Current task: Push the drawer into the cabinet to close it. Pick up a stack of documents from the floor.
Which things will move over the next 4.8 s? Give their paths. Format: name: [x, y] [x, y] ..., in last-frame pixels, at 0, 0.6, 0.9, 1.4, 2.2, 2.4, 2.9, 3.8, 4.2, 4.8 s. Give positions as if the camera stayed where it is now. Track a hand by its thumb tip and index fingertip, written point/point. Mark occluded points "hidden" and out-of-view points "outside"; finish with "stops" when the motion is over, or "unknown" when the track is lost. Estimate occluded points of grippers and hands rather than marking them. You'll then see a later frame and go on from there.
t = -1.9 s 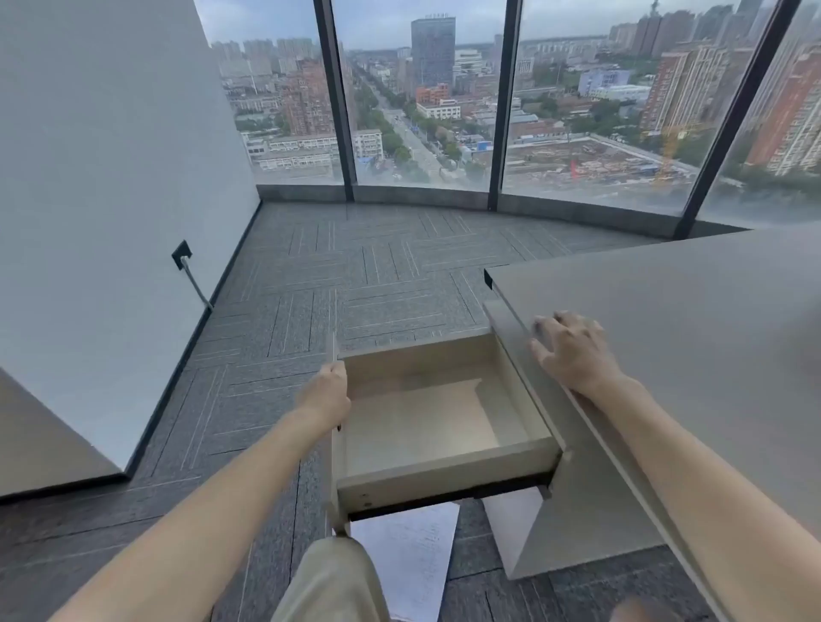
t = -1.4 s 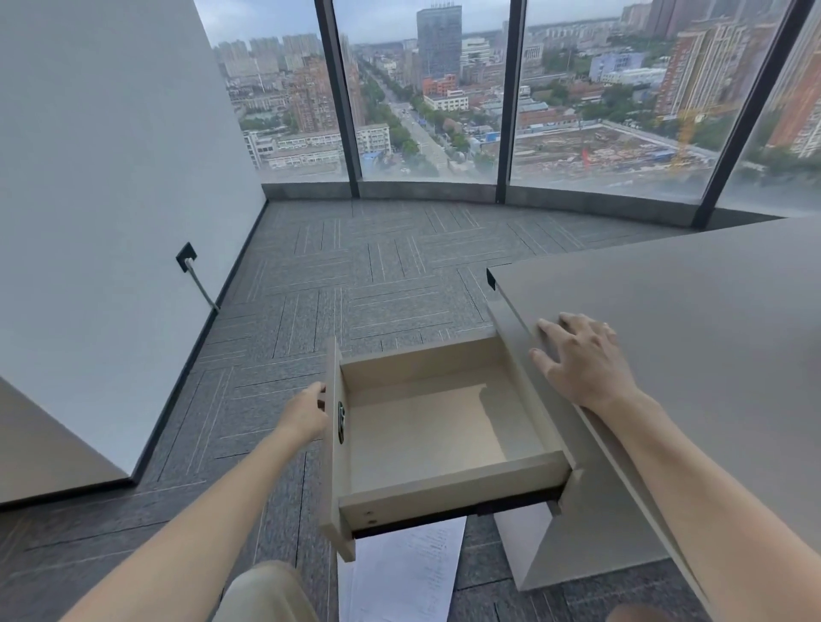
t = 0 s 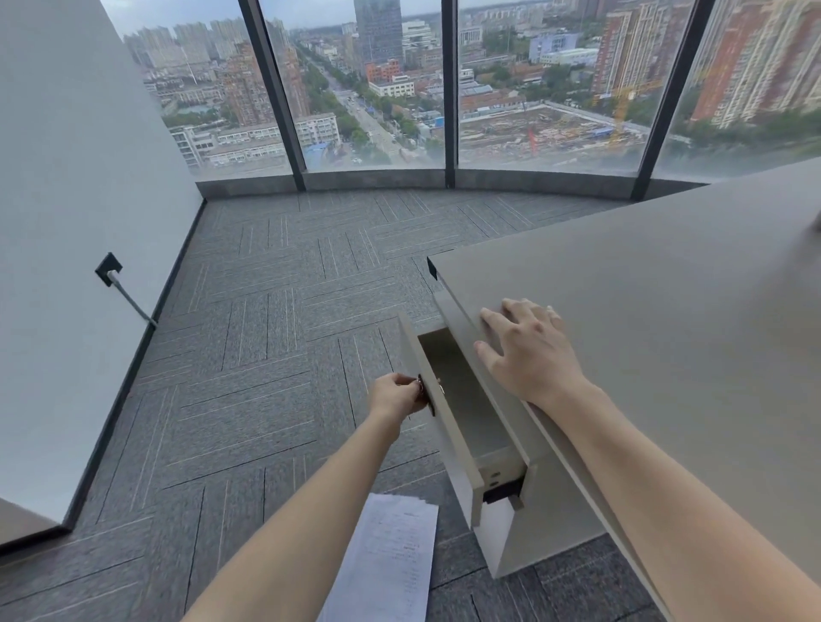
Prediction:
beige wooden drawer: [459, 413] [477, 403] [480, 392] [480, 394] [473, 399] stops
left hand: [418, 387]/[421, 387] [462, 372]/[459, 378] [466, 373]/[466, 377] [464, 374]/[466, 376] [446, 371]/[457, 390] [429, 387]/[431, 397] [300, 426]/[295, 435] [244, 492]/[242, 498] [284, 495]/[280, 497] [312, 550]/[309, 551]
right hand: [477, 341]/[483, 311] [477, 338]/[484, 310] [479, 337]/[484, 317] [480, 338]/[485, 317] [481, 340]/[486, 315] [482, 342]/[488, 320] [355, 422]/[370, 388] [305, 477]/[324, 443] [342, 478]/[357, 467] [374, 522]/[386, 512]

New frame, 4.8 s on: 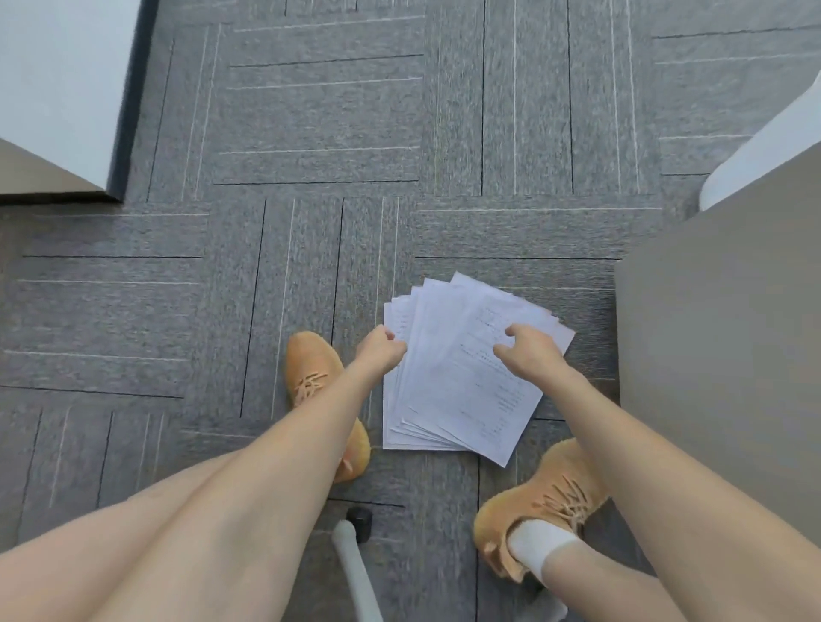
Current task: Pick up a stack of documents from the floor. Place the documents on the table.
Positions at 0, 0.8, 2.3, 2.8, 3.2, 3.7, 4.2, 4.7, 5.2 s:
stack of printed documents: [468, 367] [468, 367] [464, 365] [465, 329] [547, 141] hidden hidden hidden hidden
left hand: [401, 346]/[395, 341] [400, 361]/[396, 352] [425, 371]/[423, 355] [405, 340]/[410, 313] [370, 163]/[391, 89] unknown
right hand: [497, 345]/[511, 331] [484, 362]/[508, 345] [502, 368]/[530, 354] [507, 328]/[508, 326] [701, 120]/[733, 84] unknown

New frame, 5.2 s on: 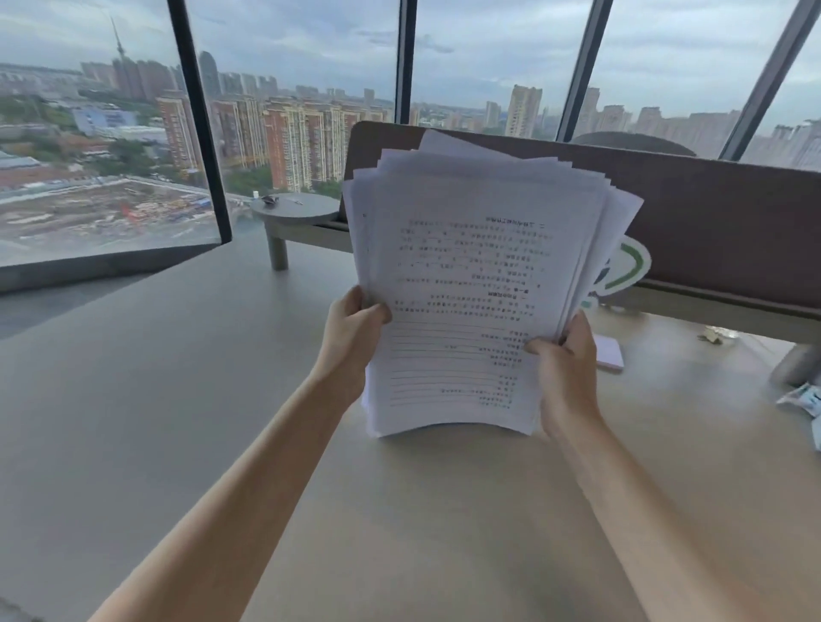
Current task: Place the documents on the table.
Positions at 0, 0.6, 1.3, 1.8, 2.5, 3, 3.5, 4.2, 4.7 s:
stack of printed documents: [472, 295] [458, 304] [447, 301] [442, 301] [438, 296] [429, 296] [365, 305] [244, 345] [235, 317]
left hand: [385, 326]/[398, 306] [380, 313]/[394, 286] [384, 318]/[393, 299] [366, 329]/[384, 301] [368, 334]/[377, 323] [360, 357]/[370, 328] [296, 356]/[302, 352] [165, 357]/[183, 347] [156, 313]/[164, 308]
right hand: [532, 351]/[538, 326] [523, 315]/[535, 307] [499, 303]/[507, 292] [499, 303]/[501, 284] [491, 314]/[498, 297] [474, 343]/[482, 318] [429, 319]/[438, 295] [308, 351]/[294, 342] [290, 332]/[276, 328]

